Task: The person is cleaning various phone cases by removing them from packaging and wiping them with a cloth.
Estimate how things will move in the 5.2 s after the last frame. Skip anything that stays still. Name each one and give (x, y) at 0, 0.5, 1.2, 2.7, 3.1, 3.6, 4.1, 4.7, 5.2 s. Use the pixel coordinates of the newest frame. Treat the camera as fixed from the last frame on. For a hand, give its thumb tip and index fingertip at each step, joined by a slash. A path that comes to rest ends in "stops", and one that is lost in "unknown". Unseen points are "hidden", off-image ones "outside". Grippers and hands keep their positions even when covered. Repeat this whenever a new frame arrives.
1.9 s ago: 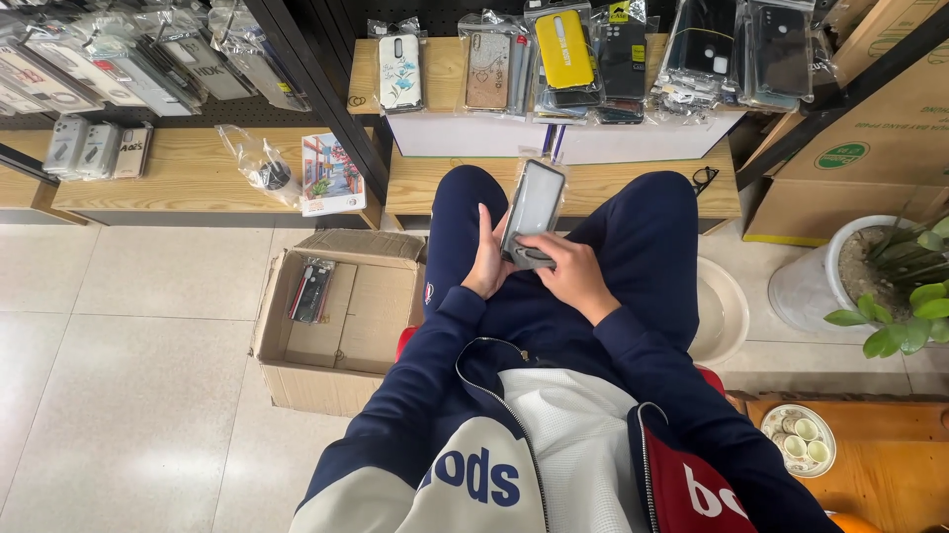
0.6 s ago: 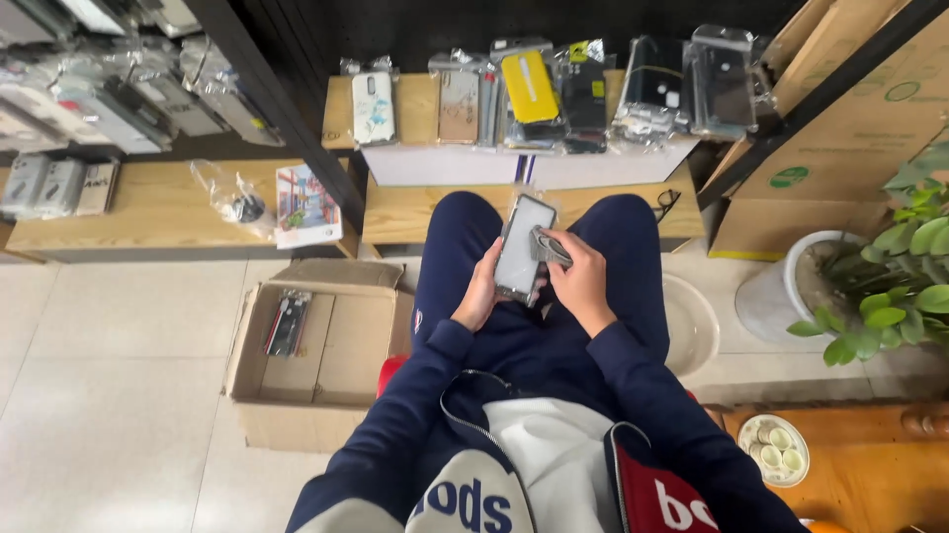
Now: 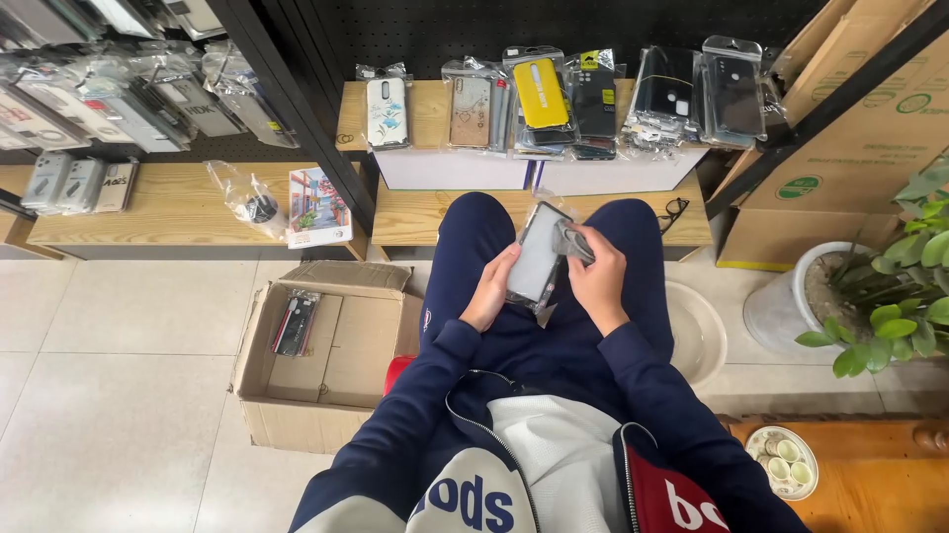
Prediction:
white daisy-print phone case in clear bag: (537, 255) (511, 238) (519, 241) (506, 234) (535, 251) (545, 262) (543, 272) (530, 239) (533, 254)
gray cleaning cloth: (574, 244) (539, 270) (551, 257) (564, 253) (565, 246) (583, 236) (553, 256) (521, 276) (545, 252)
left hand: (514, 250)/(518, 243) (486, 237)/(491, 229) (496, 239)/(500, 237) (515, 255)/(500, 234) (528, 263)/(520, 238) (547, 273)/(539, 238) (516, 230)/(539, 246) (483, 226)/(512, 232) (501, 230)/(531, 233)
right hand: (576, 249)/(565, 225) (539, 270)/(524, 252) (543, 260)/(539, 246) (564, 261)/(559, 243) (569, 253)/(563, 234) (581, 239)/(579, 226) (553, 263)/(541, 242) (528, 280)/(505, 260) (547, 257)/(534, 238)

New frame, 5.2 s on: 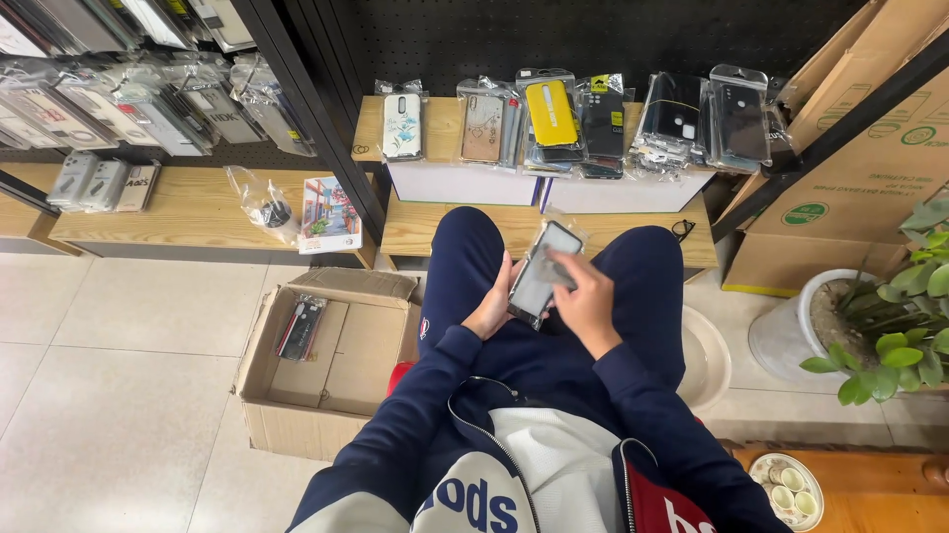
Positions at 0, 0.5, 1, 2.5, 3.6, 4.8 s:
gray cleaning cloth: (555, 269) (571, 266) (562, 266) (575, 262) (568, 266) (552, 276)
left hand: (513, 246)/(542, 251) (519, 255)/(548, 262) (526, 252)/(533, 256) (539, 278)/(536, 267) (534, 274)/(530, 261) (531, 270)/(529, 259)
right hand: (556, 274)/(544, 255) (573, 271)/(563, 251) (564, 272)/(554, 251) (579, 272)/(574, 254) (567, 278)/(564, 257) (554, 287)/(546, 263)

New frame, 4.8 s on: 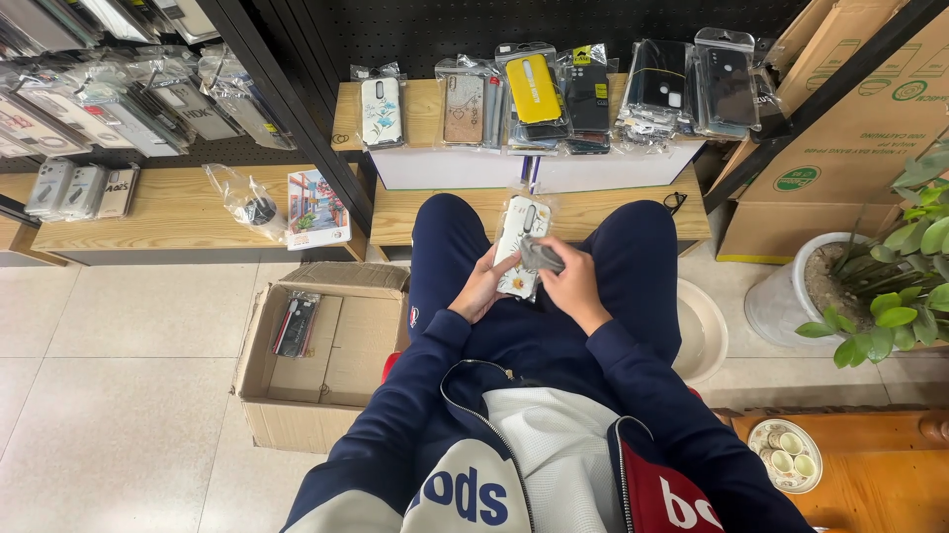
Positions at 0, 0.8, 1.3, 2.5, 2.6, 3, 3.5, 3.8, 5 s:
white daisy-print phone case in clear bag: (520, 246) (528, 256) (520, 241) (532, 254) (534, 256) (541, 265) (538, 263) (536, 266) (508, 239)
gray cleaning cloth: (540, 256) (535, 259) (515, 275) (575, 237) (576, 234) (579, 237) (535, 262) (552, 247) (517, 277)
left hand: (519, 252)/(517, 240) (491, 230)/(525, 244) (471, 222)/(514, 229) (527, 261)/(526, 244) (530, 265)/(529, 246) (531, 279)/(535, 261) (530, 276)/(537, 263) (533, 280)/(539, 261) (479, 227)/(489, 230)
right hand: (542, 267)/(533, 244) (540, 267)/(525, 244) (525, 282)/(504, 261) (569, 240)/(571, 229) (573, 237)/(575, 228) (570, 236)/(570, 228) (529, 261)/(521, 246) (552, 252)/(544, 233) (524, 287)/(509, 266)

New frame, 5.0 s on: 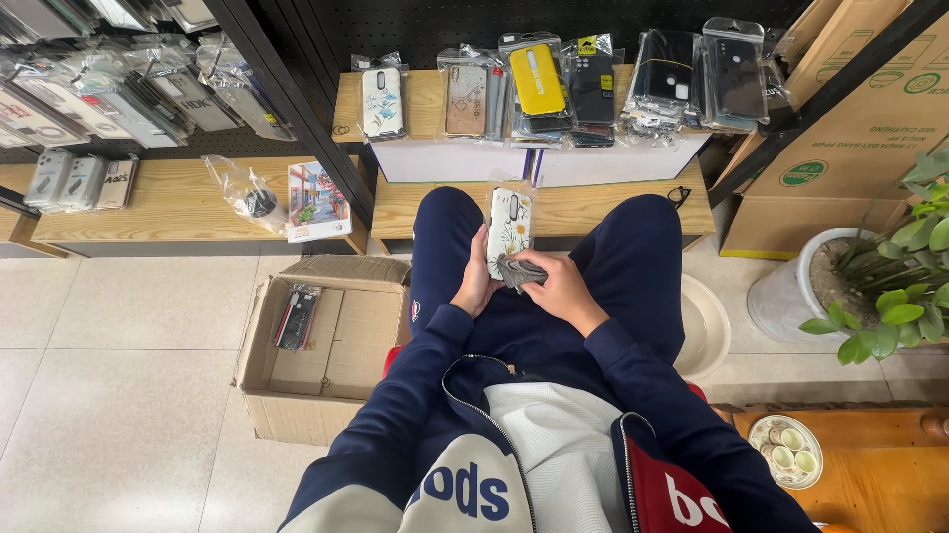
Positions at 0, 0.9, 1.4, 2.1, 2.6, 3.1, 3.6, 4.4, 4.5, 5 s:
white daisy-print phone case in clear bag: (510, 232) (510, 233) (510, 233) (510, 232) (510, 233) (510, 233) (510, 233) (506, 231) (501, 230) (384, 190)
gray cleaning cloth: (519, 271) (519, 271) (519, 271) (519, 271) (519, 271) (519, 272) (519, 270) (526, 264) (542, 260) (558, 246)
left hand: (481, 220)/(491, 223) (481, 221)/(495, 225) (482, 222)/(495, 226) (484, 221)/(491, 224) (486, 221)/(493, 224) (485, 221)/(495, 226) (484, 224)/(491, 225) (485, 224)/(495, 227) (491, 225)/(492, 224) (378, 197)/(383, 203)
right hand: (525, 281)/(511, 260) (526, 282)/(510, 260) (527, 281)/(511, 260) (526, 282)/(512, 261) (526, 281)/(512, 260) (527, 282)/(512, 260) (526, 282)/(513, 260) (530, 277)/(523, 253) (541, 271)/(540, 251) (565, 217)/(576, 211)

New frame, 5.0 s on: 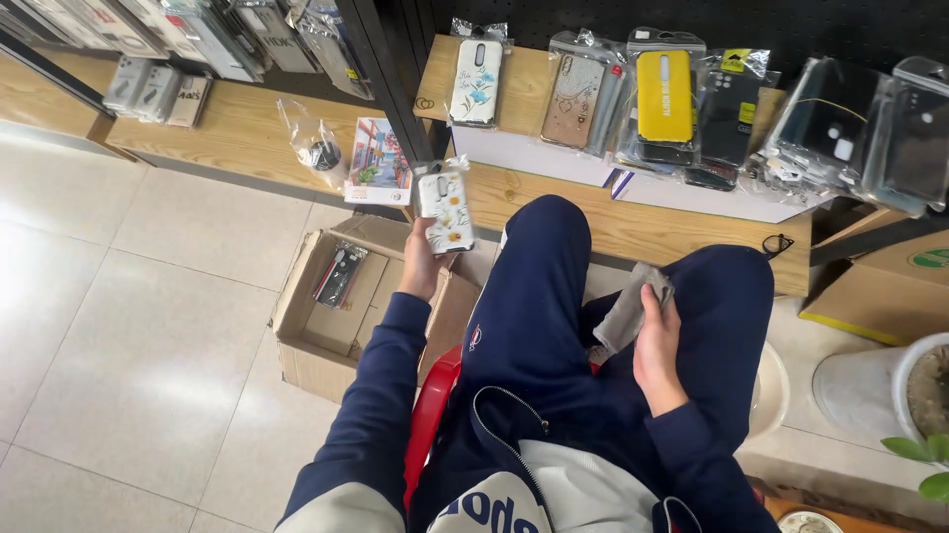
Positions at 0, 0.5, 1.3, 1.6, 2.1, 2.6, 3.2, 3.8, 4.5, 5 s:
white daisy-print phone case in clear bag: (445, 210) (440, 212) (451, 200) (468, 212) (471, 205) stops
gray cleaning cloth: (629, 306) (588, 296) (562, 281) (571, 291) (585, 308) (585, 308) (586, 308) (587, 302) (602, 286) (607, 251)
white blue-flower phone case in clear bag: (476, 81) (476, 81) (476, 81) (476, 81) (476, 81) (451, 90) (452, 90) (452, 72) (538, 228) (551, 250)
left hand: (436, 215)/(440, 218) (450, 221)/(450, 226) (454, 216)/(447, 217) (465, 227)/(468, 232) (425, 160)/(423, 162) (474, 158)/(423, 133) (472, 158)/(431, 132) (453, 131)/(436, 125) (542, 250)/(549, 248) (552, 254)/(556, 250)
right hand: (645, 279)/(655, 269) (599, 279)/(595, 271) (567, 267)/(562, 264) (578, 278)/(572, 276) (591, 293)/(585, 292) (592, 294)/(586, 292) (594, 294)/(587, 291) (594, 289)/(588, 286) (605, 272)/(607, 262) (604, 258)/(609, 241)

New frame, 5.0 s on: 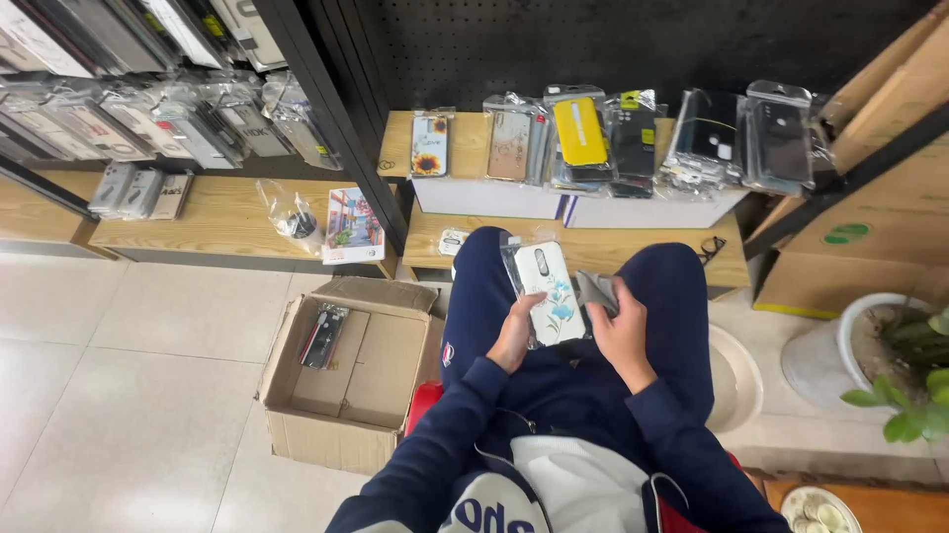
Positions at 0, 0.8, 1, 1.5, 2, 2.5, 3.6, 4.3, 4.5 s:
gray cleaning cloth: (596, 292) (593, 318) (571, 332) (562, 335) (594, 314) (582, 320) (613, 312) (584, 315) (553, 335)
white blue-flower phone case in clear bag: (549, 292) (587, 385) (578, 356) (567, 336) (585, 351) (572, 332) (595, 355) (594, 359) (578, 329)
left hand: (545, 295)/(547, 291) (561, 294)/(581, 321) (536, 279)/(558, 293) (515, 275)/(546, 286) (553, 290)/(574, 305) (533, 278)/(558, 293) (576, 304)/(580, 322) (543, 287)/(572, 304) (517, 275)/(555, 290)
right hand: (593, 298)/(598, 283) (596, 330)/(590, 308) (575, 340)/(560, 316) (571, 347)/(554, 323) (593, 324)/(591, 304) (587, 333)/(577, 306) (604, 311)/(606, 303) (590, 329)/(583, 301) (566, 350)/(548, 323)

